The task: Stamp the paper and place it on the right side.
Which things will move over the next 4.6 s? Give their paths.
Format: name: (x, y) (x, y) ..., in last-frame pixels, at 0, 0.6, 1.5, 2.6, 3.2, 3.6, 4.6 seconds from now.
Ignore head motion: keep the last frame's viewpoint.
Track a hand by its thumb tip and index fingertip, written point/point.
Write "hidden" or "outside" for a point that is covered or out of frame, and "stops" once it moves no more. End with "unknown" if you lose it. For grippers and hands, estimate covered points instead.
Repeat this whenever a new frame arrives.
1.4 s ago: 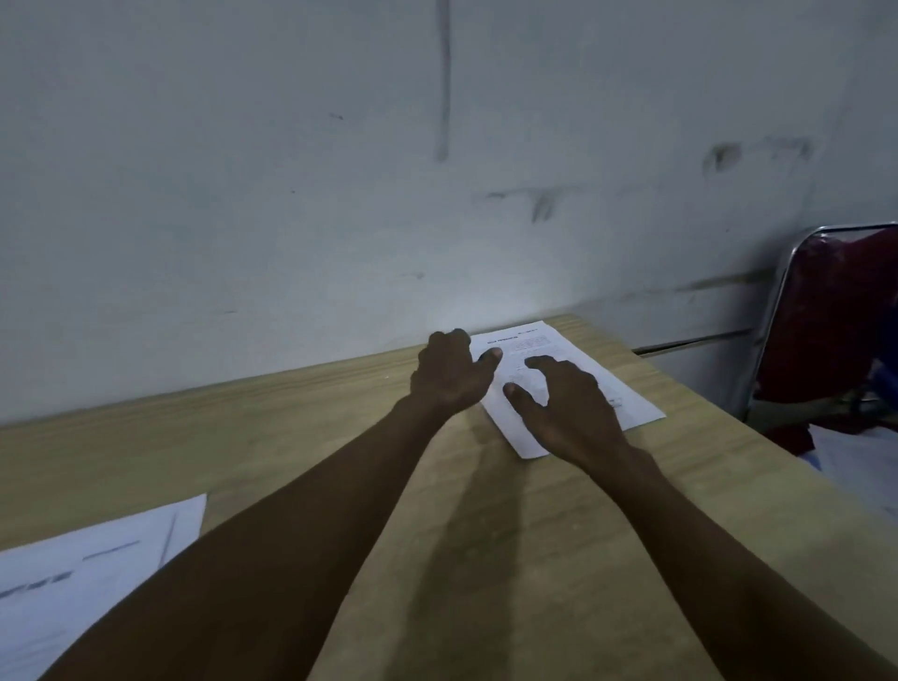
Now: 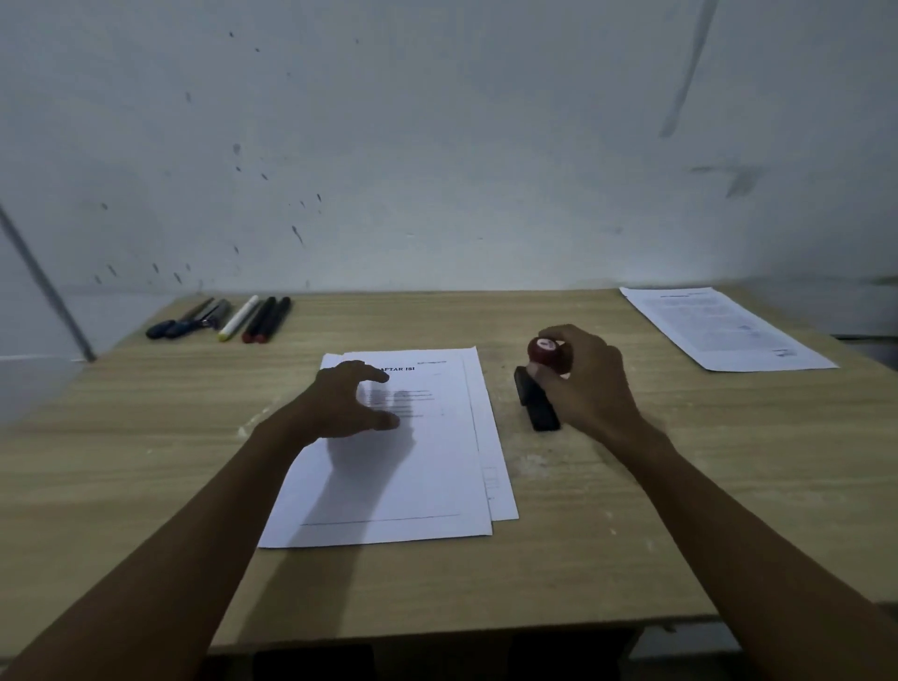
rubber stamp with red handle: (540, 368) (439, 397) (432, 417) (454, 394) (560, 387) (545, 388) (540, 385)
DAFTAR ISI sheet: (393, 438) (393, 438) (393, 438) (393, 438) (393, 438) (393, 438) (416, 438)
left hand: (399, 419)/(387, 375) (399, 434)/(386, 393) (389, 424)/(384, 390) (390, 425)/(385, 393) (421, 390)/(412, 372) (405, 379)/(404, 365) (330, 408)/(311, 411)
right hand: (532, 365)/(535, 341) (437, 392)/(441, 369) (428, 415)/(420, 376) (450, 389)/(450, 352) (554, 387)/(557, 357) (540, 389)/(542, 349) (441, 431)/(466, 408)

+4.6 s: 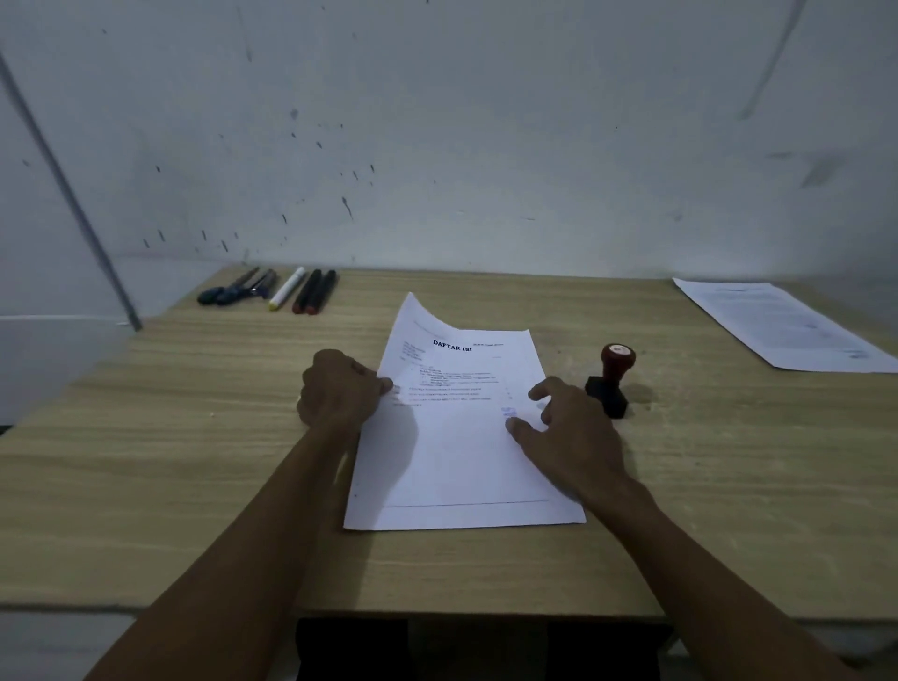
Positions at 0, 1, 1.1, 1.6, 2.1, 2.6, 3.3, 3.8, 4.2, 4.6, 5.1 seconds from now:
DAFTAR ISI sheet: (456, 418) (441, 339) (445, 331) (511, 275) (715, 274) (780, 340) (757, 333) (771, 334) (777, 324) stops
left hand: (391, 381)/(372, 382) (352, 320)/(358, 324) (351, 314)/(360, 318) (432, 262)/(427, 271) (661, 228)/(648, 233) (735, 308)/(725, 302) (726, 306)/(717, 298) (742, 312)/(734, 312) (762, 290)/(753, 287) (726, 245)/(721, 244) (542, 302)/(540, 304)
right hand: (508, 411)/(532, 389) (509, 354)/(516, 365) (510, 344)/(517, 359) (607, 279)/(600, 295) (817, 265)/(818, 276) (875, 330)/(885, 326) (829, 318)/(848, 321) (828, 317)/(850, 317) (795, 298)/(810, 292) (706, 336)/(701, 301) (598, 366)/(608, 347)

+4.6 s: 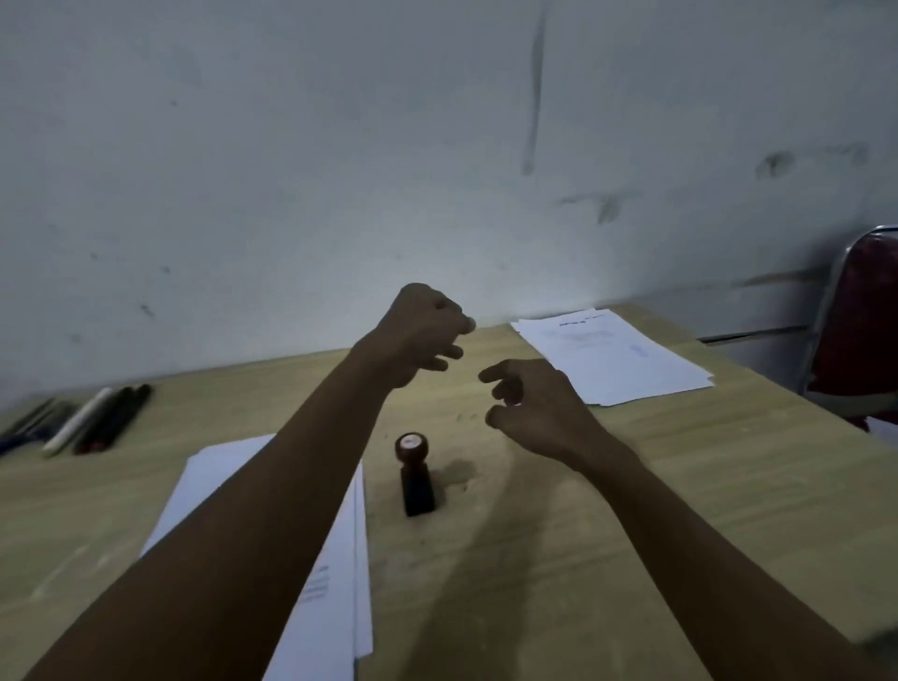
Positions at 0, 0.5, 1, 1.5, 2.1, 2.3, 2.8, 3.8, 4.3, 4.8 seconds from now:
rubber stamp with red handle: (414, 470) (401, 477) (342, 475) (294, 501) (285, 510) (285, 509) (290, 513) (415, 473) (400, 474) (377, 496)
left hand: (472, 323)/(467, 323) (286, 425)/(289, 424) (254, 518)/(262, 479) (258, 538)/(269, 497) (253, 539)/(265, 492) (253, 538)/(264, 491) (256, 540)/(266, 494) (269, 515)/(272, 484) (244, 502)/(248, 474) (191, 542)/(123, 547)
right hand: (483, 413)/(478, 375) (381, 471)/(396, 443) (331, 447)/(352, 442) (289, 482)/(299, 475) (279, 501)/(288, 490) (276, 498)/(289, 488) (279, 498)/(291, 490) (406, 475)/(411, 470) (388, 474)/(392, 467) (319, 501)/(349, 488)

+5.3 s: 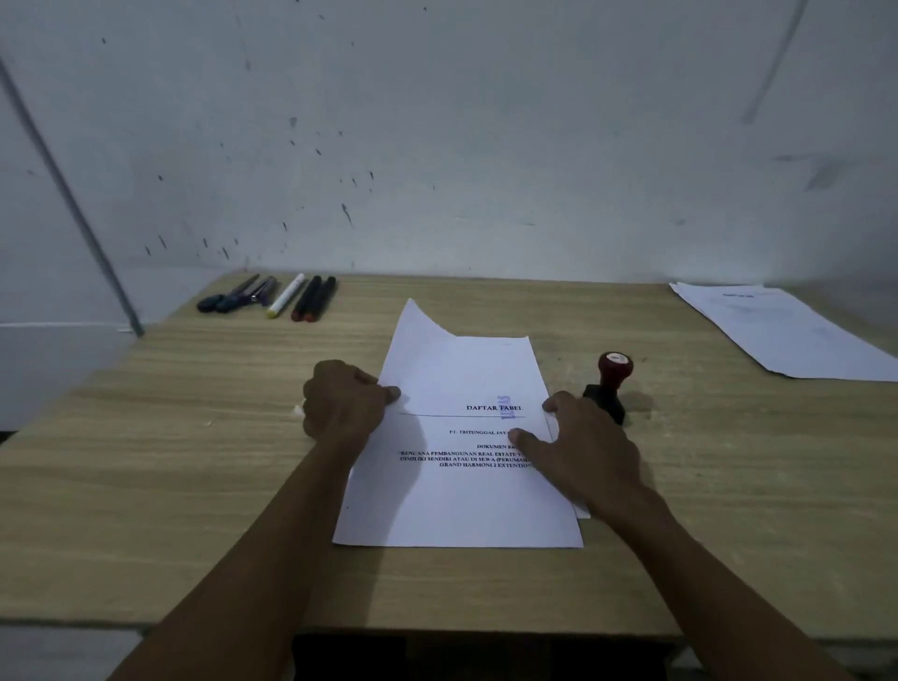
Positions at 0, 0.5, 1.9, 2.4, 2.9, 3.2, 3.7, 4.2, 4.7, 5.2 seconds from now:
rubber stamp with red handle: (609, 385) (609, 385) (609, 385) (609, 385) (609, 385) (609, 385) (609, 385) (609, 385) (609, 385) (572, 370)
DAFTAR TABEL cover sheet with bold text: (457, 431) (446, 429) (676, 272) (793, 342) (778, 337) (771, 335) (787, 329) stops
left hand: (400, 390)/(378, 387) (365, 375)/(359, 365) (581, 225)/(580, 242) (708, 297)/(717, 281) (718, 305)/(713, 301) (728, 303)/(704, 293) (750, 305)/(739, 301) (741, 253)/(713, 264) (540, 308)/(536, 309) (473, 434)/(464, 379)
right hand: (511, 424)/(545, 399) (512, 416)/(548, 389) (785, 262)/(785, 284) (889, 349)/(897, 341) (865, 341)/(870, 337) (852, 328)/(864, 333) (839, 319)/(853, 320) (736, 292)/(733, 295) (599, 361)/(614, 341) (574, 357)/(561, 338)

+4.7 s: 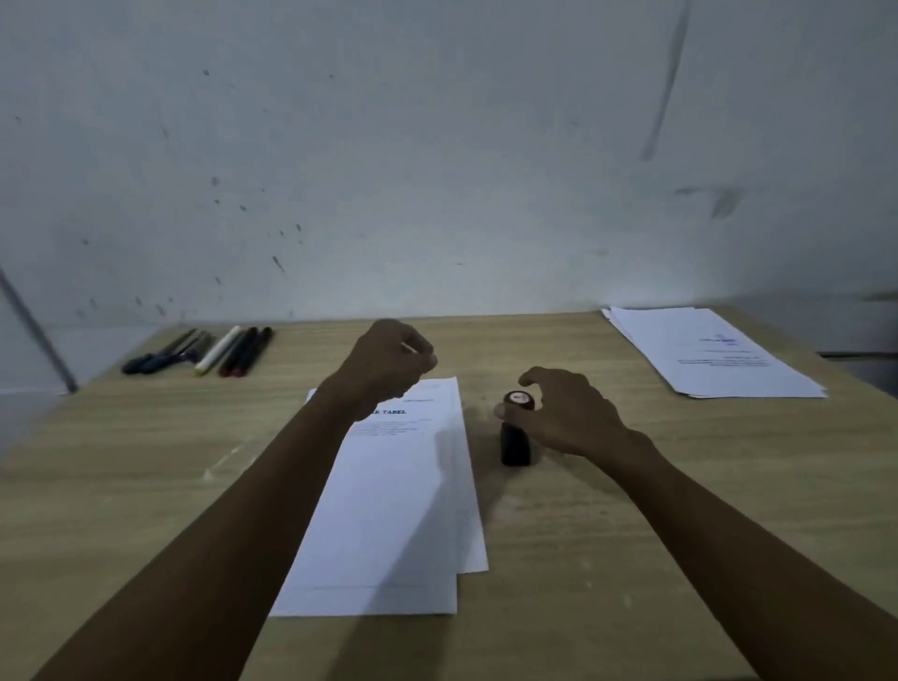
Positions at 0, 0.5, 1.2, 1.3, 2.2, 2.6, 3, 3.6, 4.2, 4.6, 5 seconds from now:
rubber stamp with red handle: (516, 424) (469, 418) (417, 446) (415, 447) (413, 453) (415, 444) (504, 432) stops
left hand: (432, 359)/(431, 359) (376, 490)/(374, 431) (379, 490)/(376, 437) (379, 489)/(374, 436) (381, 488)/(375, 438) (376, 491)/(374, 439) (380, 491)/(375, 440) (378, 491)/(376, 438) (333, 437)/(313, 422) (325, 467)/(274, 461) (299, 449)/(276, 448)
right hand: (495, 406)/(516, 382) (464, 406)/(452, 388) (407, 427)/(417, 417) (407, 431)/(414, 419) (407, 437)/(413, 413) (406, 423)/(418, 419) (493, 417)/(511, 407) (492, 413)/(510, 403) (473, 420)/(518, 372) (406, 487)/(454, 472) (405, 485)/(451, 454)

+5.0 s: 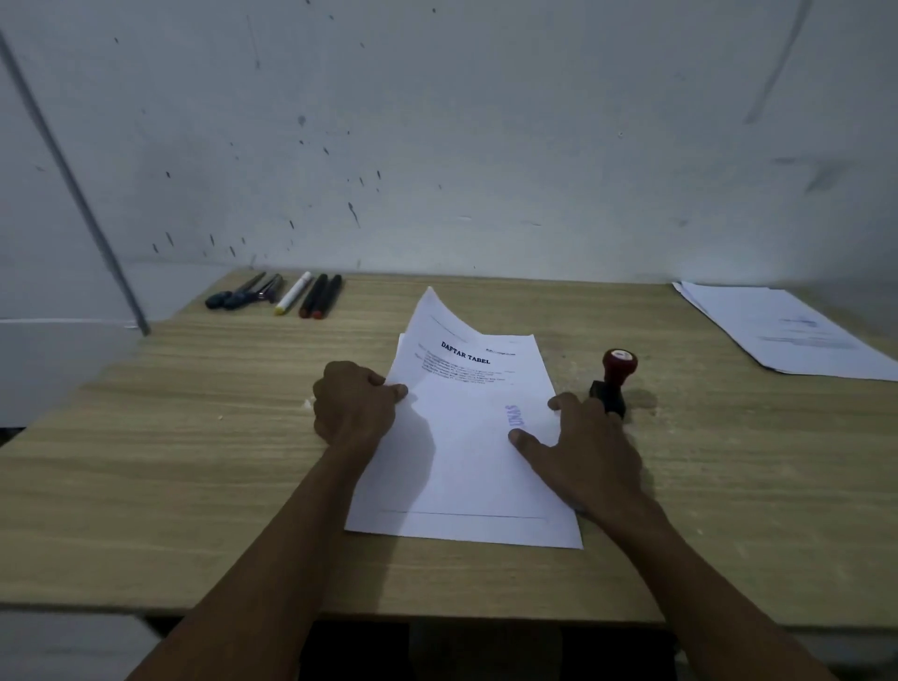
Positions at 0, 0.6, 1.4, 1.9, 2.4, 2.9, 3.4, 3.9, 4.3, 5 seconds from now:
DAFTAR TABEL sheet with short list: (466, 425) (456, 416) (452, 303) (654, 225) (769, 305) (775, 332) (783, 332) (799, 327) stops
left hand: (405, 384)/(381, 382) (374, 375)/(364, 375) (365, 286)/(366, 282) (565, 202)/(564, 202) (701, 281)/(689, 277) (722, 306)/(701, 301) (734, 313)/(738, 307) (752, 299)/(751, 289) (753, 282)/(736, 285) (512, 321)/(514, 319)
right hand: (512, 426)/(552, 402) (518, 414)/(555, 389) (549, 351)/(551, 365) (751, 263)/(743, 280) (859, 324)/(872, 339) (865, 334)/(876, 348) (843, 337)/(867, 340) (829, 329)/(865, 323) (736, 329)/(743, 322) (597, 359)/(625, 365)

